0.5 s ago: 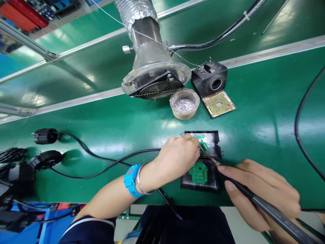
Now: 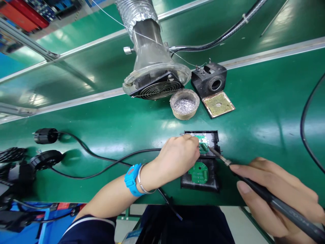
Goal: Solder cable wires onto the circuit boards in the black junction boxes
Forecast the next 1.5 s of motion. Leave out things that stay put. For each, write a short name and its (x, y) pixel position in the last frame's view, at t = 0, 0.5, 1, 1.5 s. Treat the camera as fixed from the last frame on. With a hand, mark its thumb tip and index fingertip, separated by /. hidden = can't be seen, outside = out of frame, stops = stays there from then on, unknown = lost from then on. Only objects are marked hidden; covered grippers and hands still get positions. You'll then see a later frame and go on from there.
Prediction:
black soldering iron: (269, 198) (254, 192) (268, 186) (236, 170)
right hand: (243, 181)/(233, 172) (230, 177)/(220, 167) (237, 168)/(234, 153) (213, 157)/(216, 143)

